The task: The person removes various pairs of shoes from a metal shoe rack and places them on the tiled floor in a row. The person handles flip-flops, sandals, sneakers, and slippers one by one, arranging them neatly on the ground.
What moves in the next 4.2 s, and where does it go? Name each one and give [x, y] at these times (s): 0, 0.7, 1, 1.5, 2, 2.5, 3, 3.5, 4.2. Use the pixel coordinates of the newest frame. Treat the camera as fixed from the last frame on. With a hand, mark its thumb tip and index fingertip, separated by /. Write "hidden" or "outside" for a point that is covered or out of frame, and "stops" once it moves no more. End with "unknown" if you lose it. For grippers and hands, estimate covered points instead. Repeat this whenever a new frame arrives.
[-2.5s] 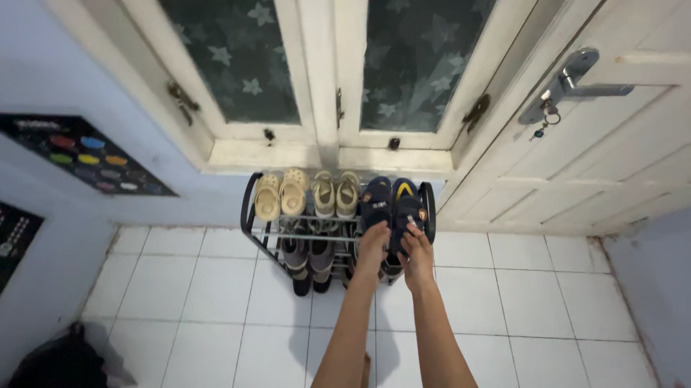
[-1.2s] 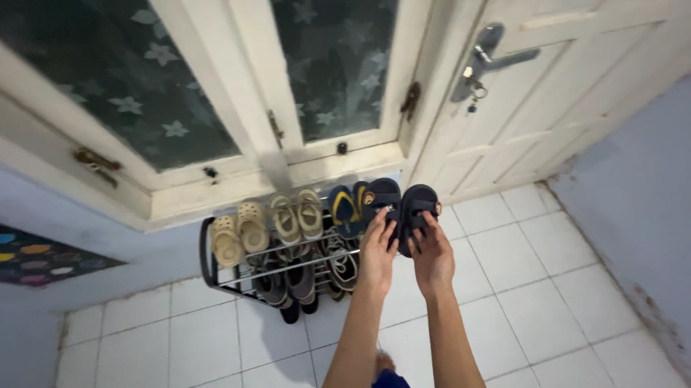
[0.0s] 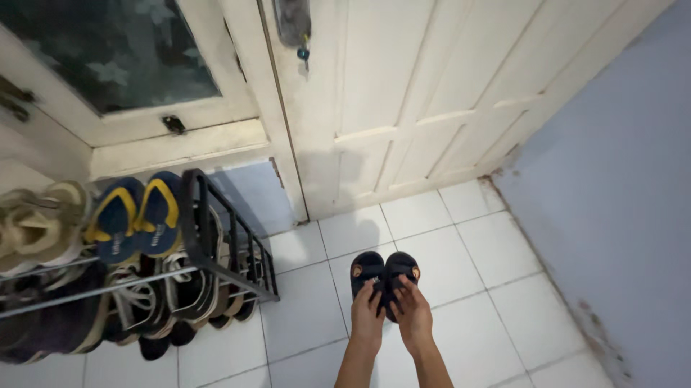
pair of small black sandals: [385, 280] [367, 282] [367, 280] [386, 280] stops
pair of blue and yellow flip-flops: [137, 218] [137, 218] [137, 218] [137, 218] [137, 218] [137, 218] [170, 228] [167, 171] [465, 265]
left hand: [367, 286]/[372, 279] [357, 282]/[360, 282] [358, 275]/[360, 277] [353, 259]/[359, 258] [249, 258]/[257, 247] [176, 263]/[192, 254] [179, 261]/[197, 248] [171, 207]/[191, 191] [439, 277]/[437, 268]
right hand: [415, 286]/[401, 277] [384, 285]/[379, 280] [383, 281]/[378, 276] [375, 264]/[368, 256] [288, 251]/[279, 232] [212, 267]/[218, 241] [205, 258]/[218, 231] [212, 219]/[224, 185] [452, 291]/[457, 271]

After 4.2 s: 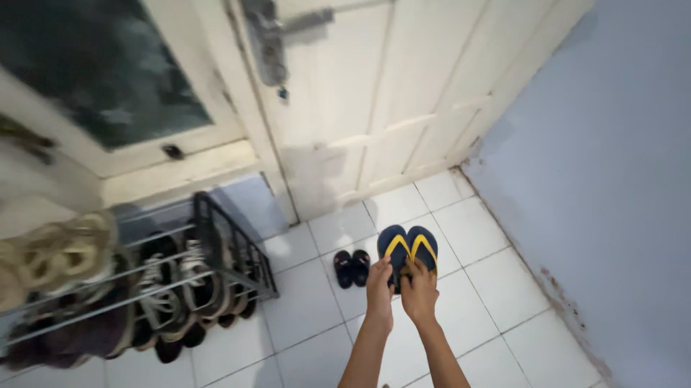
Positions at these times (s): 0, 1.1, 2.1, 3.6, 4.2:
pair of blue and yellow flip-flops: [407, 253] [403, 273] stops
pair of beige clogs: [22, 264] [22, 264] [22, 264] [93, 284] [103, 210]
pair of small beige strap shoes: [78, 248] [78, 248] [78, 248] [155, 256] [192, 208]
left hand: [388, 267]/[389, 259] [393, 287]/[392, 283] [320, 282]/[322, 276] [130, 288]/[106, 282] [147, 237]/[116, 216]
right hand: [404, 277]/[408, 259] [401, 291]/[403, 279] [352, 285]/[346, 269] [151, 298]/[144, 279] [182, 254]/[173, 237]

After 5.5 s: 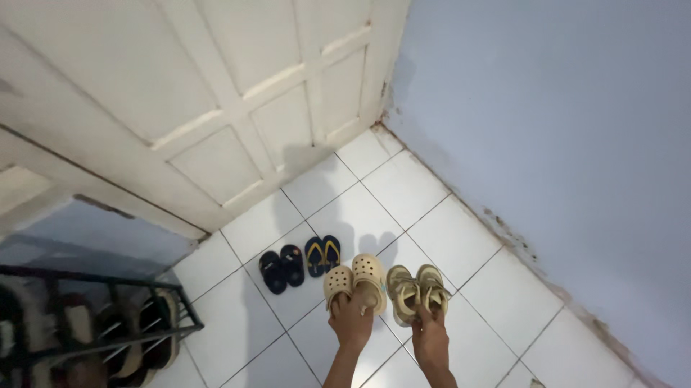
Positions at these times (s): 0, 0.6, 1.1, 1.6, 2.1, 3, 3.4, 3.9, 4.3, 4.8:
pair of beige clogs: [354, 285] [362, 261] [364, 260] [371, 248] stops
pair of small beige strap shoes: [417, 293] [405, 266] [402, 261] [404, 247] stops
pair of black sneakers with white laces: hidden hidden hidden hidden hidden [74, 336] [71, 337] [66, 376] outside [298, 385]
left hand: [370, 309]/[359, 290] [372, 275]/[365, 260] [378, 278]/[370, 259] [357, 266]/[349, 251] [237, 287]/[224, 277] outside outside outside outside outside
right hand: [415, 321]/[416, 304] [399, 285]/[400, 275] [396, 278]/[396, 268] [370, 266]/[369, 255] [254, 284]/[253, 268] [68, 378]/[89, 349] [69, 374]/[84, 351] outside outside outside

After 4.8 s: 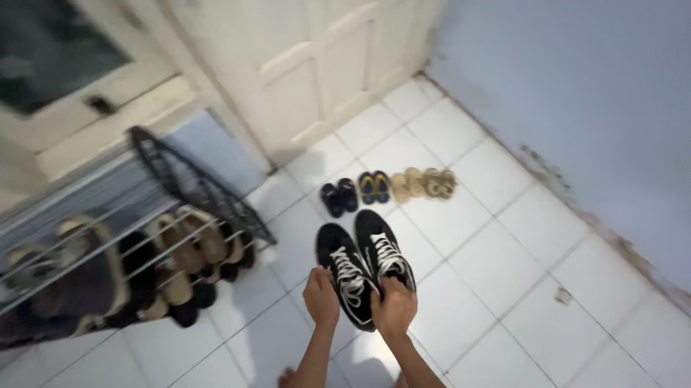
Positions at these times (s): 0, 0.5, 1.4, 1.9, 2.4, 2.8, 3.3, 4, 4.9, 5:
pair of black sneakers with white laces: [365, 266] [506, 268] [510, 221] [496, 192] [490, 185] [498, 193] stops
pair of gray-purple canvas sneakers: [63, 278] [63, 278] [63, 278] [63, 278] [63, 278] [63, 278] [63, 278] [63, 278] [111, 289] [123, 297]
left hand: [320, 268]/[329, 272] [471, 262]/[467, 269] [492, 218]/[486, 220] [485, 201]/[481, 202] [479, 193]/[477, 196] [448, 193]/[444, 194] [318, 262]/[312, 263] [168, 332]/[143, 331] [139, 318]/[135, 317] [151, 325]/[148, 323]
right hand: [375, 289]/[379, 281] [518, 283]/[526, 276] [516, 227]/[524, 224] [498, 203]/[503, 199] [490, 201]/[495, 199] [455, 194]/[451, 191] [338, 250]/[333, 245] [171, 308]/[160, 283] [171, 302]/[164, 299] [182, 306]/[174, 303]

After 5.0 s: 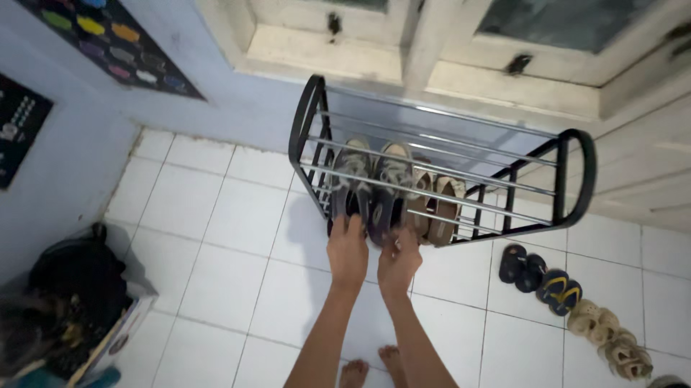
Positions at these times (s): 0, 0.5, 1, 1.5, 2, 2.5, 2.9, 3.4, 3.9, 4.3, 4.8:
pair of gray-purple canvas sneakers: [371, 191] [415, 246] [579, 382] outside outside outside outside outside outside stops
left hand: [358, 229]/[359, 226] [412, 291]/[410, 293] outside outside outside outside outside outside outside outside [602, 385]/[604, 381]
right hand: [391, 238]/[390, 231] [434, 296]/[440, 291] outside outside outside outside outside outside outside outside outside

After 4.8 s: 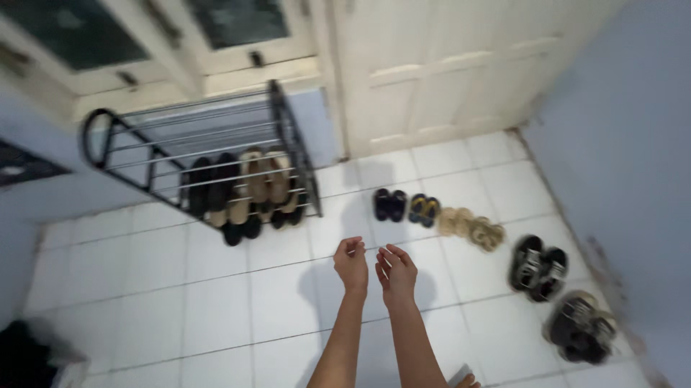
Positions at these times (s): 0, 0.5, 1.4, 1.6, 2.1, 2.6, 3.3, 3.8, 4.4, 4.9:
pair of brown sandals with cream straps: [266, 177] [266, 177] [266, 177] [260, 171] [264, 187] [289, 210] [432, 281] [461, 295] [397, 259] [387, 249]
left hand: [360, 243]/[361, 239] [258, 242]/[259, 239] [252, 199]/[249, 194] [249, 200]/[247, 196] [255, 204]/[255, 198] [284, 223]/[276, 214] [421, 282]/[417, 272] [453, 294]/[445, 286] [387, 258]/[384, 258] [379, 242]/[374, 245]
right hand: [386, 253]/[388, 246] [284, 242]/[284, 236] [258, 197]/[256, 178] [256, 190]/[258, 169] [266, 204]/[270, 185] [286, 236]/[290, 217] [410, 297]/[428, 287] [442, 312]/[457, 302] [387, 273]/[397, 265] [380, 260]/[388, 252]

